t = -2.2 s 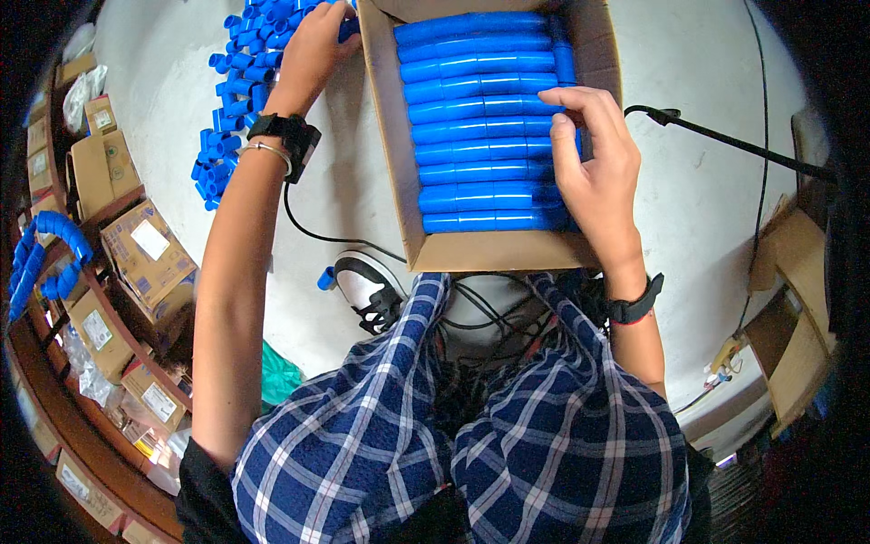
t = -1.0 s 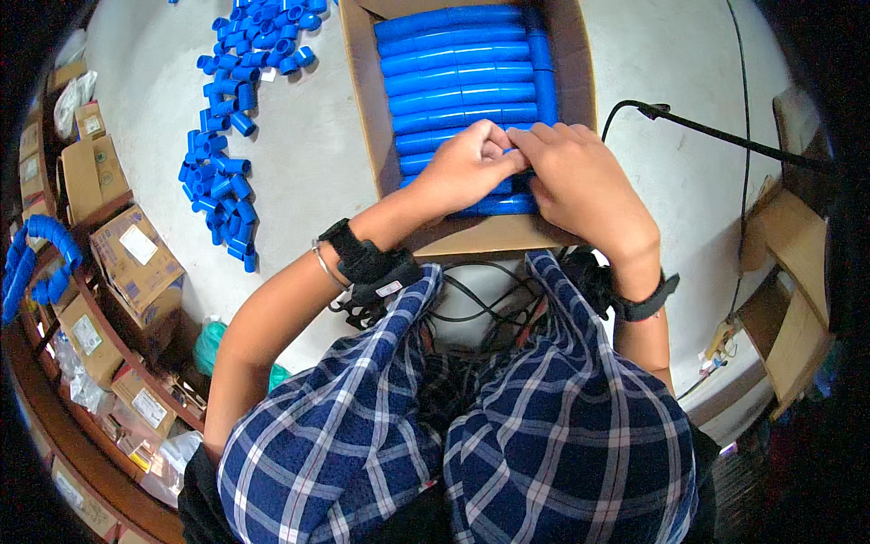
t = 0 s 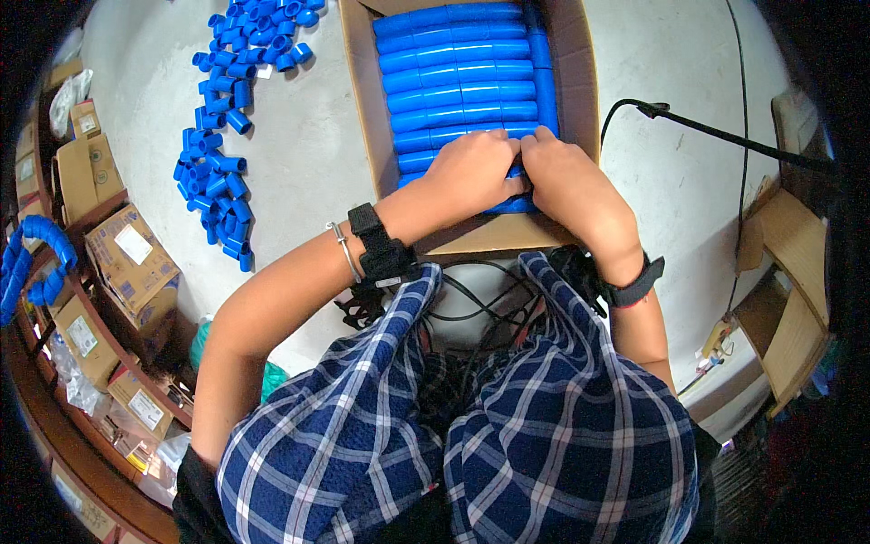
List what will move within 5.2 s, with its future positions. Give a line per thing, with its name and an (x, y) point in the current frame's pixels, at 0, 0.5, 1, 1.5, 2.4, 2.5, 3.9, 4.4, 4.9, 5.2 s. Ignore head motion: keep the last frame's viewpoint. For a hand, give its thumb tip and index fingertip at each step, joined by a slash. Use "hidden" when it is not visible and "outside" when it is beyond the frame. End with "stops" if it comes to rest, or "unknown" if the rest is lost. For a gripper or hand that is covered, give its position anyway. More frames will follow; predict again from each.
handful of blue pipe couplings: hidden hidden hidden hidden (226, 168) (224, 167) (219, 167) (271, 130) (379, 150) (380, 149)
blue pipe coupling: hidden hidden hidden hidden hidden hidden hidden (275, 91) (462, 136) hidden
left hand: (520, 182)/(507, 161) (521, 187)/(504, 165) (521, 199)/(521, 174) (480, 191)/(478, 168) (248, 160)/(209, 158) (246, 159)/(207, 157) (226, 164)/(215, 157) (275, 117)/(268, 82) (404, 107)/(390, 71) (393, 106)/(384, 84)
right hand: (537, 173)/(531, 163) (549, 195)/(551, 195) (565, 186)/(564, 177) (501, 176)/(494, 167) (481, 156)/(481, 150) (481, 155)/(482, 150) (480, 158)/(480, 155) (469, 147)/(459, 99) (472, 153)/(475, 127) (449, 185)/(442, 164)

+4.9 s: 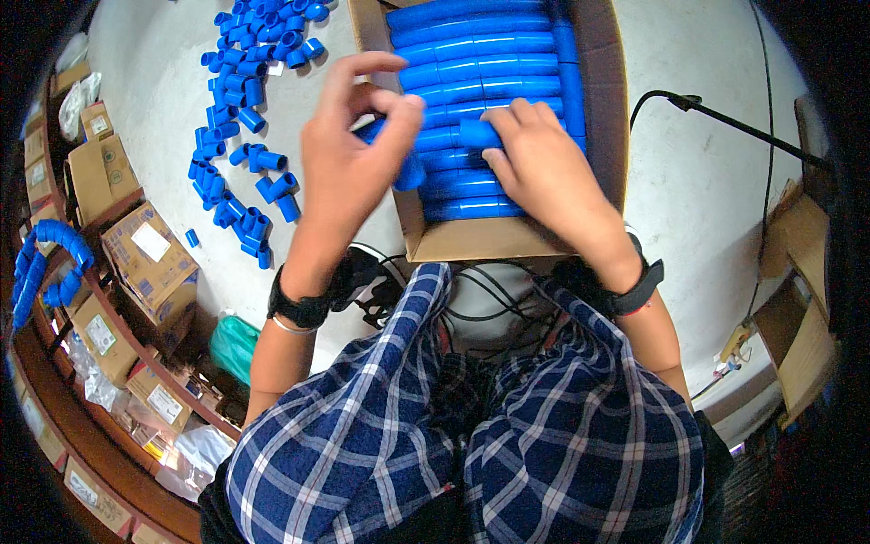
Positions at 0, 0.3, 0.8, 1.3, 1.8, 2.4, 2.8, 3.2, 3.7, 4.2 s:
blue pipe coupling: (192, 238) (192, 238) (192, 238) (192, 238) (192, 238) (192, 238) (192, 238) (192, 238) (117, 239) (137, 214)
handful of blue pipe couplings: (391, 152) (392, 151) (422, 146) (417, 139) (431, 133) (501, 138) hidden hidden hidden hidden
left hand: (416, 106)/(400, 68) (405, 105)/(394, 81) (444, 103)/(437, 92) (448, 124)/(450, 107) (435, 129)/(440, 84) (422, 102)/(408, 51) (196, 166)/(196, 163) (194, 237)/(184, 241) (191, 244)/(184, 239) (195, 211)/(188, 212)
right hand: (490, 151)/(494, 123) (468, 183)/(460, 162) (444, 184)/(428, 172) (504, 163)/(503, 134) (506, 162)/(490, 147) (512, 158)/(505, 123) (528, 171)/(524, 142) (541, 170)/(538, 131) (556, 158)/(548, 141) (562, 163)/(538, 139)

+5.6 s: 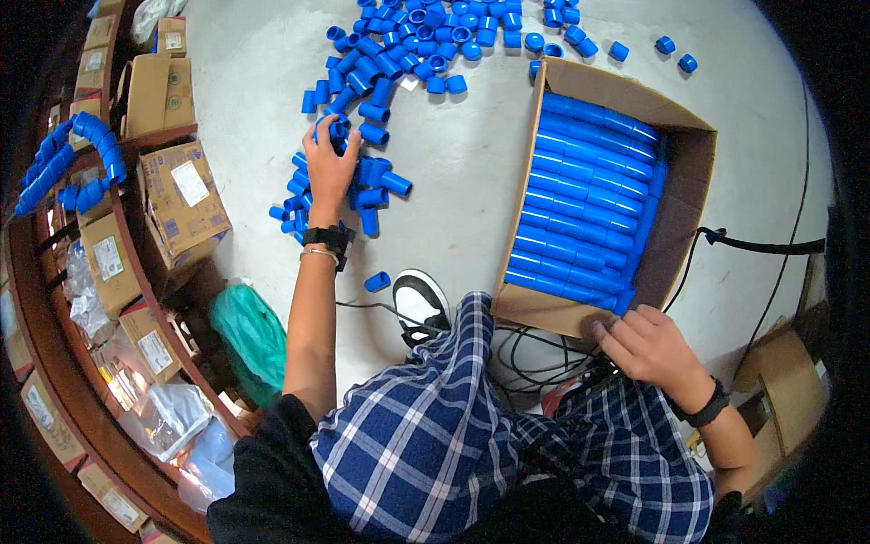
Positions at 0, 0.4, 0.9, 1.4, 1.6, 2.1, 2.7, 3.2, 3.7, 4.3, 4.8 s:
handful of blue pipe couplings: (336, 133) (345, 142) (355, 131) (342, 125) (353, 119) (575, 230) (563, 229) (566, 229) (567, 230) (572, 231) (580, 226)
left hand: (358, 134)/(335, 115) (375, 155)/(344, 124) (368, 144)/(349, 116) (355, 134)/(336, 111) (381, 145)/(350, 103) (572, 260)/(588, 202) (564, 256)/(577, 202) (570, 258)/(577, 206) (572, 259)/(578, 208) (583, 256)/(581, 212) (588, 246)/(578, 207)
right hand: (614, 341)/(605, 331) (582, 345)/(573, 334) (570, 343)/(560, 333) (574, 339)/(562, 327) (584, 309)/(576, 297) (598, 249)/(605, 205) (614, 263)/(613, 242) (614, 261)/(617, 254) (607, 266)/(608, 251) (589, 259)/(592, 220) (650, 242)/(644, 224)

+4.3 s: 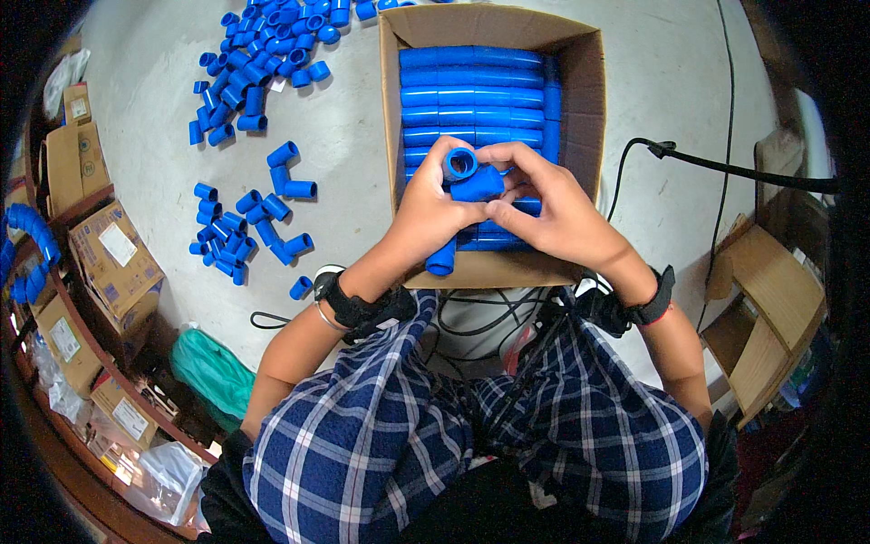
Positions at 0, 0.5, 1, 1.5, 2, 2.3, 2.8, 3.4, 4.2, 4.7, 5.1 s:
handful of blue pipe couplings: (469, 181) (477, 173) (480, 173) (483, 172) (495, 169) (491, 172) hidden hidden hidden hidden hidden
handful of blue pipe couplings: (284, 174) (284, 174) (284, 174) (284, 174) (284, 174) (284, 174) (284, 174) (295, 172) (377, 187) (449, 210) (437, 207)
left hand: (491, 205)/(475, 159) (492, 192)/(470, 154) (497, 193)/(472, 156) (492, 191)/(471, 155) (463, 185)/(472, 134) (452, 192)/(479, 165) (433, 194)/(447, 178) (333, 184)/(298, 144) (348, 141)/(397, 145) (447, 143)/(490, 169) (428, 148)/(455, 188)
right hand: (495, 205)/(487, 162) (567, 170)/(553, 152) (547, 187)/(538, 175) (514, 170)/(494, 150) (505, 178)/(507, 155) (509, 177)/(503, 159) (480, 186)/(475, 168) (488, 177)/(483, 158) (479, 184)/(465, 126) (506, 191)/(505, 175) (515, 157)/(523, 155)

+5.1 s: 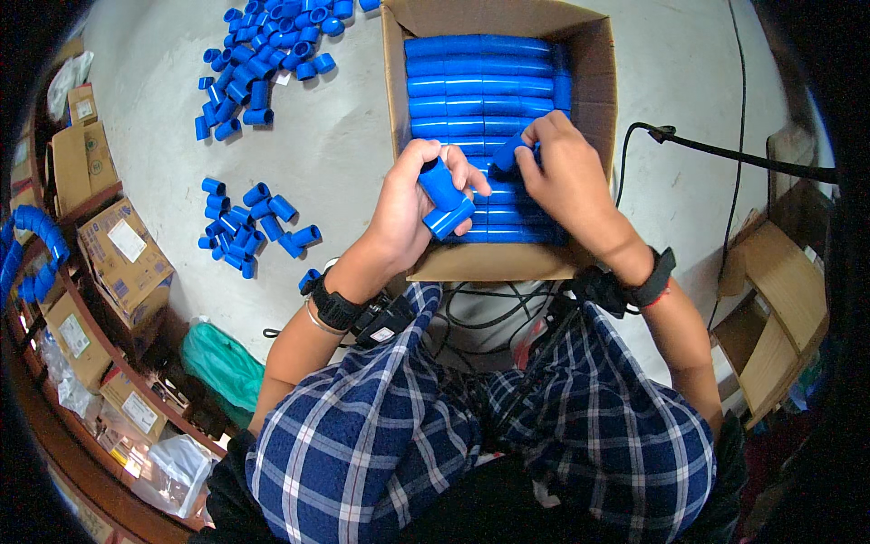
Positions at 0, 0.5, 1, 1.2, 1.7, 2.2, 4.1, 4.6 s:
handful of blue pipe couplings: (444, 199) (450, 201) (481, 198) (514, 164) (504, 170) (504, 170) hidden hidden
left hand: (434, 138)/(462, 179) (446, 140)/(464, 184) (472, 127)/(513, 175) (495, 131)/(501, 153) (454, 170)/(465, 156) (463, 171)/(464, 163) (483, 131)/(490, 102) (481, 195)/(490, 165)
right hand: (525, 147)/(533, 145) (525, 174)/(534, 174) (490, 204)/(490, 167) (516, 178)/(527, 142) (557, 169)/(547, 149) (550, 165)/(547, 160) (522, 139)/(517, 113) (535, 108)/(530, 91)

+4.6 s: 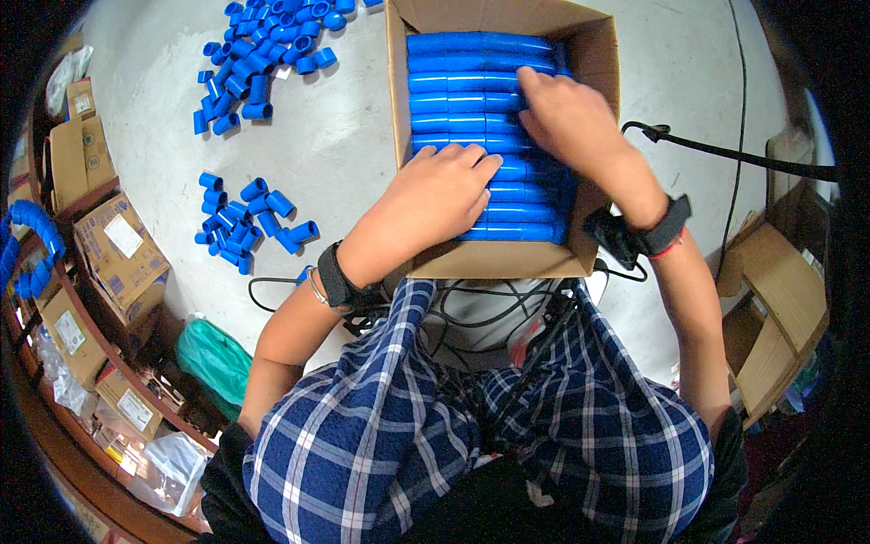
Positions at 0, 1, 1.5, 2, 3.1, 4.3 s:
handful of blue pipe couplings: hidden hidden (219, 228) (245, 187) (385, 159) (488, 136)
left hand: (480, 192)/(491, 162) (249, 130)/(229, 107) (218, 215)/(196, 222) (258, 181)/(235, 173) (406, 134)/(383, 118) (193, 265)/(172, 272)
right hand: (536, 106)/(531, 88) (553, 120)/(541, 95) (558, 118)/(538, 90) (559, 118)/(538, 91) (447, 195)/(440, 111) (490, 144)/(484, 114)

